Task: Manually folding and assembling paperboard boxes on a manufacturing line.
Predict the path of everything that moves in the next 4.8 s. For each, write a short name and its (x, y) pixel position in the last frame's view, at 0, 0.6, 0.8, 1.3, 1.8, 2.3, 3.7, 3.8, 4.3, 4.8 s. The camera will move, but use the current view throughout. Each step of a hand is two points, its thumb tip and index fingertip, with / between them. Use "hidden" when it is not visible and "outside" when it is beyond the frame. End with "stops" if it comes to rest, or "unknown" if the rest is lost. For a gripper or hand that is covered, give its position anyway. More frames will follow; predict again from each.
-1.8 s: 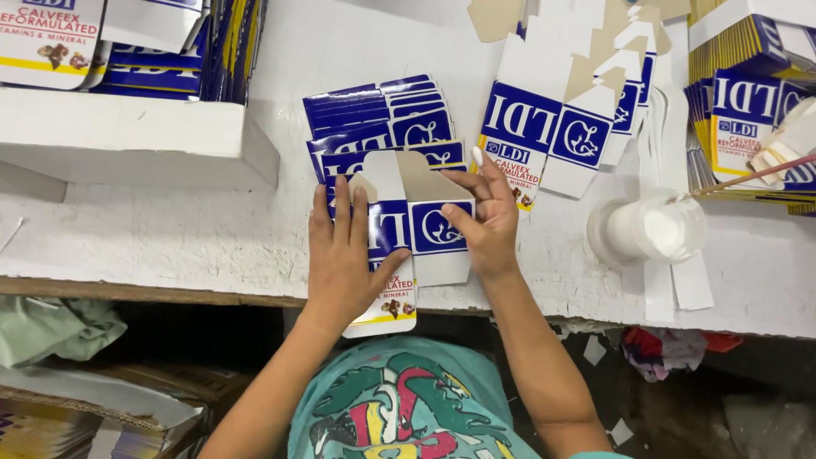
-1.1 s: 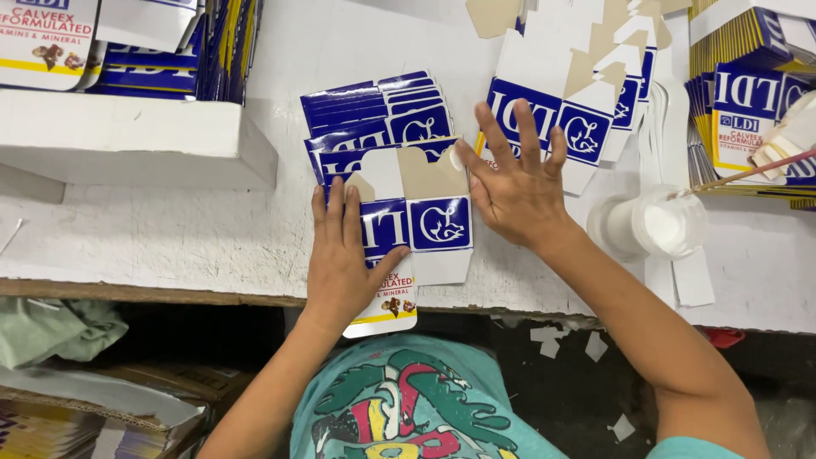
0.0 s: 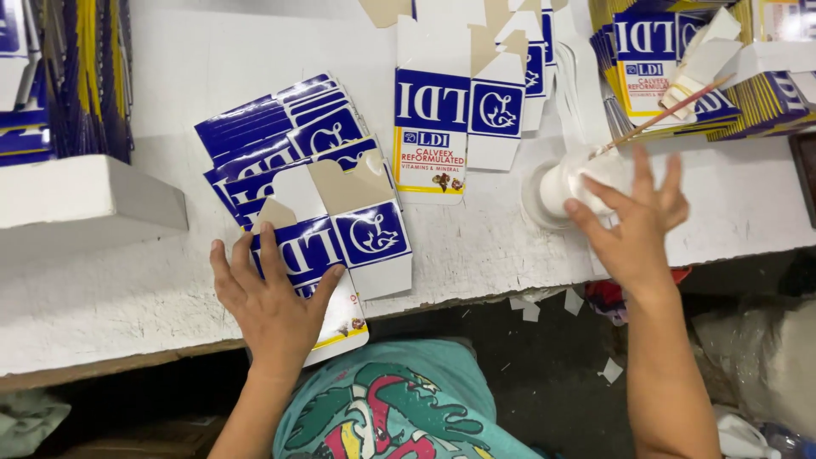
blue and white LDI carton: (337, 255) (337, 253) (328, 257) (360, 281) (346, 261) (343, 259) (259, 182) stops
blue and white LDI carton: (454, 108) (454, 108) (454, 108) (454, 108) (454, 108) (517, 45) (328, 254) (329, 255) (326, 257) (332, 285)
left hand: (340, 268)/(263, 230) (341, 264)/(259, 230) (339, 262)/(259, 227) (312, 243)/(305, 236) (340, 249)/(342, 214) (349, 254)/(352, 217) (337, 261)/(265, 220) (337, 260)/(263, 220) (322, 258)/(257, 235) (295, 236)/(281, 239)
right hand: (561, 211)/(584, 185) (332, 237)/(310, 211) (303, 235)/(280, 219) (418, 195)/(439, 144) (452, 108)/(516, 65) (604, 66)/(745, 68) (402, 195)/(391, 173) (396, 199)/(385, 172) (355, 221)/(362, 163) (388, 211)/(376, 171)

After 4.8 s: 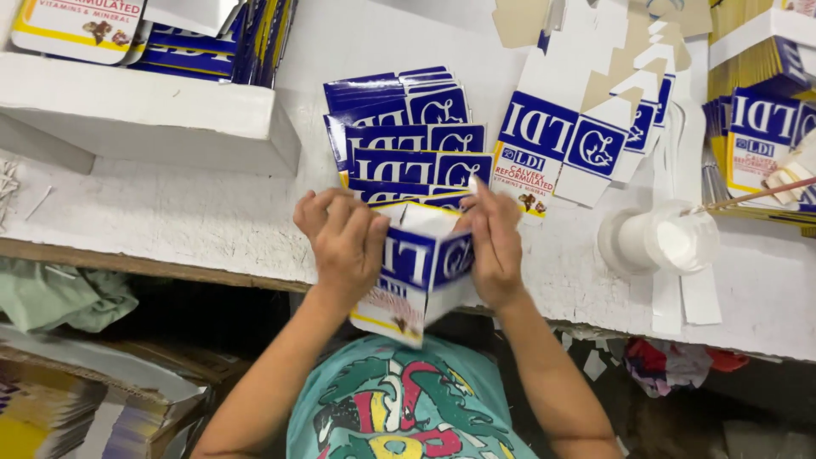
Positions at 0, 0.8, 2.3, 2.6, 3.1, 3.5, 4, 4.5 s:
blue and white LDI carton: (557, 138) (609, 109) (413, 256) (418, 245) (413, 245) (415, 244) (414, 267) (416, 260)
blue and white LDI carton: (641, 125) (641, 125) (641, 125) (641, 125) (641, 125) (641, 125) (641, 125) (561, 156)
left hand: (390, 218)/(376, 218) (428, 255)/(440, 221) (367, 238)/(359, 194) (412, 253)/(370, 199) (412, 252)/(367, 203) (410, 249)/(361, 205) (382, 216)/(371, 215) (422, 256)/(450, 224)
right hand: (476, 218)/(475, 179) (658, 142)/(809, 156) (457, 234)/(506, 162) (484, 221)/(508, 170) (420, 236)/(414, 197) (442, 227)/(453, 173) (474, 214)/(481, 175) (535, 165)/(647, 131)

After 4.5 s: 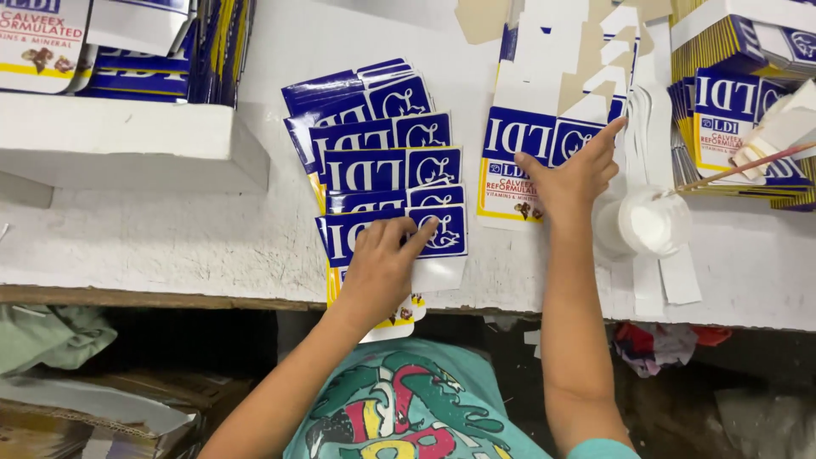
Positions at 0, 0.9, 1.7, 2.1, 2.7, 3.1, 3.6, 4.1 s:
blue and white LDI carton: (543, 147) (380, 265) (419, 251) (424, 254) (418, 249) (416, 251) (387, 248) (418, 280)
left hand: (409, 254)/(436, 221) (333, 232)/(345, 183) (404, 270)/(356, 205) (403, 271)/(358, 207) (405, 267)/(355, 210) (408, 264)/(360, 210) (405, 258)/(353, 210) (391, 244)/(385, 236)
right hand: (520, 157)/(629, 117) (454, 221)/(498, 152) (545, 231)/(605, 189) (612, 249)/(641, 235) (632, 240)/(646, 224) (467, 219)/(471, 192) (382, 235)/(373, 204) (496, 223)/(536, 183)

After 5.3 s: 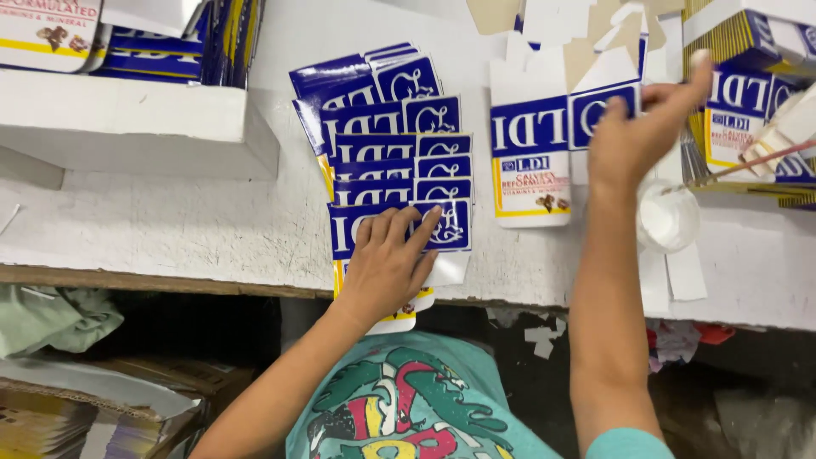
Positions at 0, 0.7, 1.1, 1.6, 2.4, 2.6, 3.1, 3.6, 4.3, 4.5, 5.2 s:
blue and white LDI carton: (558, 131) (402, 272) (411, 241) (409, 243) (414, 266) (414, 275) (402, 253) (402, 251) hidden hidden hidden
blue and white LDI carton: hidden (547, 133) (547, 133) (547, 133) (547, 133) (547, 133) (547, 133) (560, 129) (394, 281) (379, 263) (407, 248)
left hand: (434, 257)/(437, 211) (360, 229)/(371, 196) (384, 240)/(348, 188) (404, 252)/(358, 198) (393, 237)/(373, 216) (386, 235)/(382, 237) (398, 244)/(427, 214) (423, 251)/(434, 216) (333, 244)/(344, 244) (333, 222)/(337, 216) (395, 258)/(349, 202)
right hand: (612, 108)/(711, 70) (452, 236)/(467, 179) (450, 215)/(507, 153) (483, 212)/(477, 186) (501, 220)/(532, 178) (471, 214)/(495, 167) (542, 139)/(638, 111) (571, 140)/(678, 88) (438, 252)/(458, 195) (431, 239)/(457, 183) (480, 200)/(457, 174)

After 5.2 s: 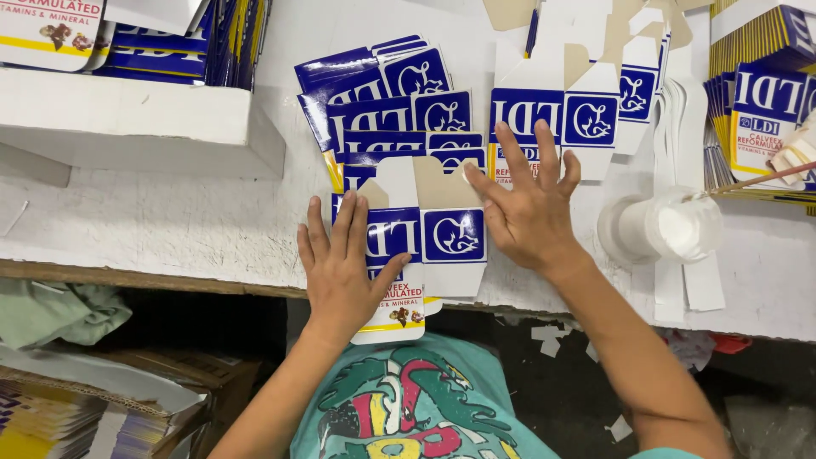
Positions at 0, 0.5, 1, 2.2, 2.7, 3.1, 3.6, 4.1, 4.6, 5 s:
blue and white LDI carton: (416, 247) (418, 246) (414, 251) (399, 243) (416, 275) (415, 262) (417, 249) hidden hidden hidden
blue and white LDI carton: (551, 121) (551, 121) (551, 121) (551, 121) (551, 121) (551, 121) (552, 123) (392, 255) (401, 251) (420, 236)
left hand: (404, 257)/(357, 199) (408, 256)/(362, 203) (407, 262)/(358, 210) (403, 251)/(353, 205) (404, 245)/(385, 219) (402, 243)/(362, 201) (439, 257)/(449, 220) (314, 228)/(371, 201) (359, 225)/(355, 187) (420, 250)/(368, 190)
right hand: (492, 199)/(468, 172) (530, 188)/(516, 171) (642, 251)/(688, 229) (391, 223)/(374, 195) (496, 222)/(540, 171) (481, 196)/(486, 162) (599, 111)/(694, 54) (472, 221)/(527, 149) (453, 229)/(496, 157) (487, 206)/(494, 161)

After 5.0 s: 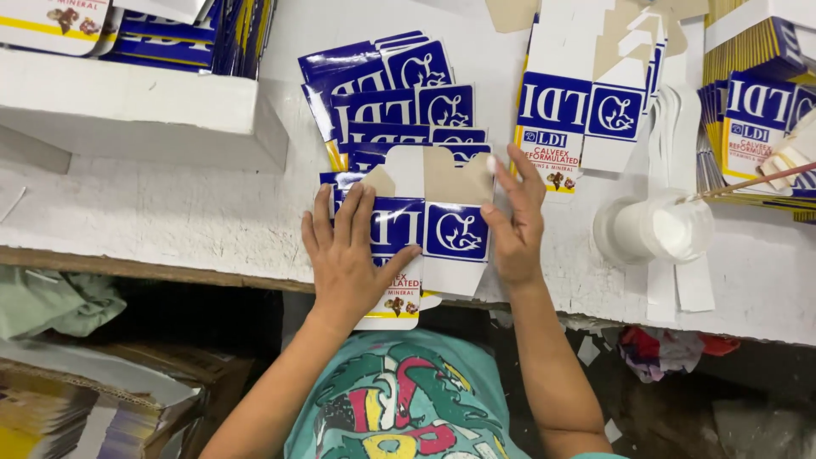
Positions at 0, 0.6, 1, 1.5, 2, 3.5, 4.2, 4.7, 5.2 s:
blue and white LDI carton: (418, 237) (405, 237) (425, 269) (415, 250) (406, 247) hidden hidden hidden hidden
blue and white LDI carton: (574, 115) (574, 115) (574, 115) (574, 115) (575, 112) (390, 276) (416, 243) (392, 244) (431, 289)
left hand: (417, 251)/(367, 190) (412, 250)/(362, 195) (411, 244)/(391, 221) (399, 235)/(402, 190) (426, 246)/(436, 209) (348, 234)/(364, 214) (408, 256)/(364, 201) (406, 251)/(355, 202) (401, 246)/(391, 237)
right hand: (485, 210)/(492, 165) (388, 230)/(382, 190) (514, 213)/(544, 172) (506, 163)/(571, 121) (560, 131)/(684, 82) (445, 247)/(473, 184) (468, 223)/(486, 184) (386, 222)/(385, 182) (510, 225)/(537, 180)

